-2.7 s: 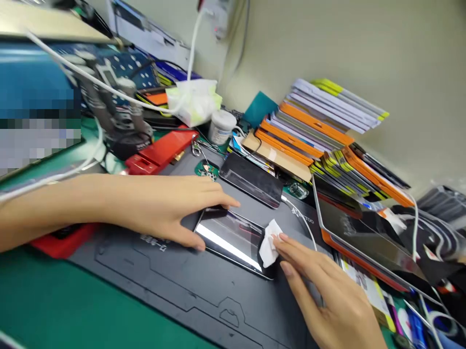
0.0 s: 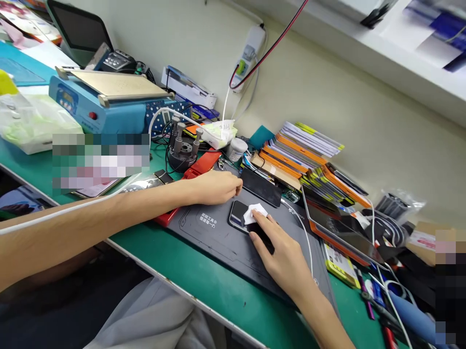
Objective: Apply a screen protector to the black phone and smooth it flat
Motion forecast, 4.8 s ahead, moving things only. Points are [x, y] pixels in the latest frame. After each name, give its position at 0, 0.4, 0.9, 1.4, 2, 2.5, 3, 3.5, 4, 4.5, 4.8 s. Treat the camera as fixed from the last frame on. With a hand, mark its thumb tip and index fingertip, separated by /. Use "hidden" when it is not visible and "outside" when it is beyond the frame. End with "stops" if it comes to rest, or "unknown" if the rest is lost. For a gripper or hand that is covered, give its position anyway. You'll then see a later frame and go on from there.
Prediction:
white cleaning wipe: [254, 213] [252, 234] [247, 214] [244, 207] [240, 205] [238, 206] [236, 204] [262, 218] [270, 221] stops
left hand: [234, 189]/[235, 195] [234, 189]/[233, 195] [236, 188]/[233, 195] [236, 188]/[233, 194] [236, 186]/[232, 192] [235, 186]/[232, 193] [236, 192]/[233, 191] [238, 192]/[239, 196] [241, 202]/[237, 201] [245, 201]/[236, 198] [252, 189]/[238, 202]
right hand: [256, 236]/[253, 214] [255, 263]/[253, 232] [248, 235]/[246, 213] [246, 226]/[244, 206] [243, 222]/[240, 204] [240, 224]/[238, 205] [239, 220]/[234, 204] [274, 222]/[267, 218] [282, 219]/[274, 219] stops

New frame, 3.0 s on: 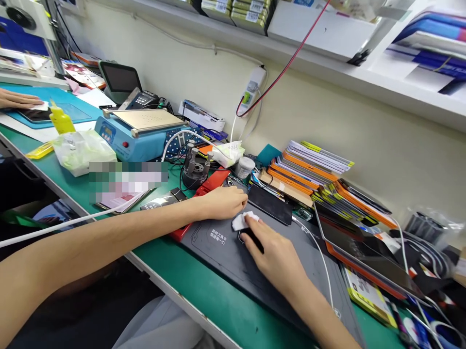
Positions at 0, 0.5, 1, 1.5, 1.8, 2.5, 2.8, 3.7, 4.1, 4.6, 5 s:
white cleaning wipe: [243, 221] [271, 236] [279, 239] [279, 240] [280, 241] [289, 253] [286, 252] [292, 245] stops
left hand: [244, 208]/[241, 208] [246, 209]/[246, 213] [249, 219]/[245, 218] [253, 218]/[243, 215] [258, 205]/[246, 218] [256, 208]/[243, 219] [254, 208]/[243, 219] [254, 209]/[243, 219] [250, 220]/[244, 219] [249, 221]/[244, 218] [248, 217]/[246, 217]
right hand: [247, 238]/[242, 221] [283, 240]/[276, 236] [292, 238]/[283, 237] [293, 236]/[284, 236] [290, 236]/[283, 235] [286, 261]/[280, 237] [283, 264]/[277, 232] [287, 248]/[282, 229] [286, 238]/[280, 233] stops

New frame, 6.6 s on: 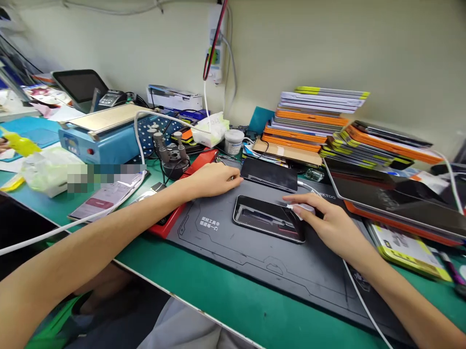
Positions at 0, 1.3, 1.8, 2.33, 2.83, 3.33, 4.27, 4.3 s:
white cleaning wipe: [300, 207] [243, 191] [249, 190] [274, 211] [298, 213] [293, 212] hidden hidden
left hand: [241, 179]/[228, 186] [240, 168]/[243, 168] [240, 173]/[241, 172] [251, 190]/[241, 190] [245, 200]/[240, 196] [245, 196]/[240, 195] stops
right hand: [292, 205]/[283, 202] [234, 192]/[244, 189] [243, 189]/[255, 193] [268, 215]/[272, 209] [298, 223]/[293, 216] [311, 230]/[291, 215] unknown

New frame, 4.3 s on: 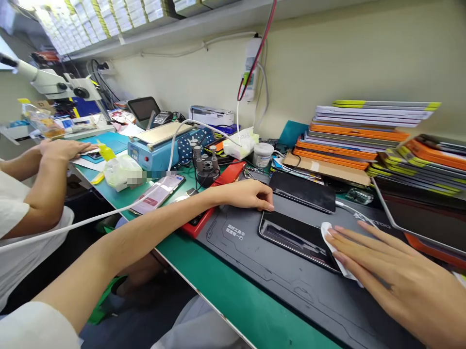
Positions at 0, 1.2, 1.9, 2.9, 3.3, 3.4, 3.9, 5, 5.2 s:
white cleaning wipe: hidden [338, 255] [268, 217] [265, 204] [263, 226] [262, 230] [265, 208] [263, 209] [261, 230]
left hand: [273, 210]/[267, 209] [269, 207]/[266, 210] [275, 183]/[269, 185] [269, 187]/[266, 187] [271, 190]/[266, 189] [271, 191]/[266, 190] stops

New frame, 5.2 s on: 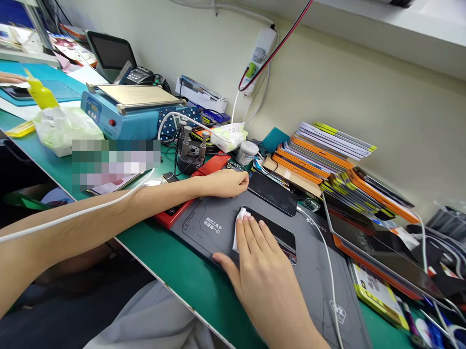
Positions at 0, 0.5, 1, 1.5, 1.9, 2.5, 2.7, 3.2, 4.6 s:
white cleaning wipe: [240, 224] [254, 218] [265, 215] [275, 246] [286, 256] [244, 205] [245, 206] [245, 224] [320, 251]
left hand: [249, 187]/[243, 188] [245, 184]/[244, 187] [245, 184]/[244, 187] [242, 187]/[242, 191] [244, 187]/[240, 192] [251, 192]/[244, 189] [251, 192]/[245, 189] [244, 185]/[243, 190] [238, 240]/[261, 218]
right hand: [218, 244]/[239, 213] [235, 244]/[252, 215] [248, 243]/[262, 219] [265, 265]/[274, 232] [273, 274]/[285, 241] [226, 229]/[242, 206] [234, 222]/[241, 204] [246, 248]/[239, 226] [310, 237]/[309, 244]

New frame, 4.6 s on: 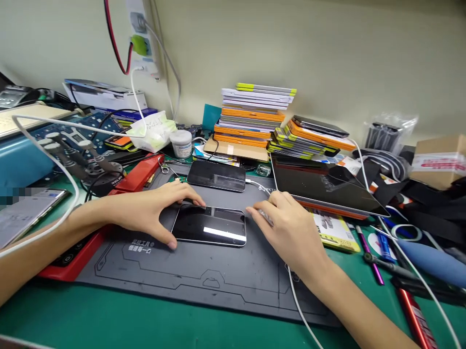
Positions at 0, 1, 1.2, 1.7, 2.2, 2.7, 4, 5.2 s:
white cleaning wipe: [265, 216] [248, 212] [247, 212] [247, 215] [245, 216] [247, 219] [244, 216] [243, 213]
left hand: [176, 244]/[202, 207] [188, 214]/[200, 196] [189, 214]/[199, 200] [186, 209]/[202, 201] [182, 198]/[193, 204] [176, 196]/[187, 201] [182, 242]/[202, 221] [183, 238]/[200, 222]
right hand: [251, 207]/[257, 213] [248, 234]/[240, 234] [247, 238]/[239, 236] [255, 246]/[238, 240] [252, 255]/[229, 239] [254, 250]/[235, 239] [253, 244]/[236, 234] [262, 255]/[236, 235]

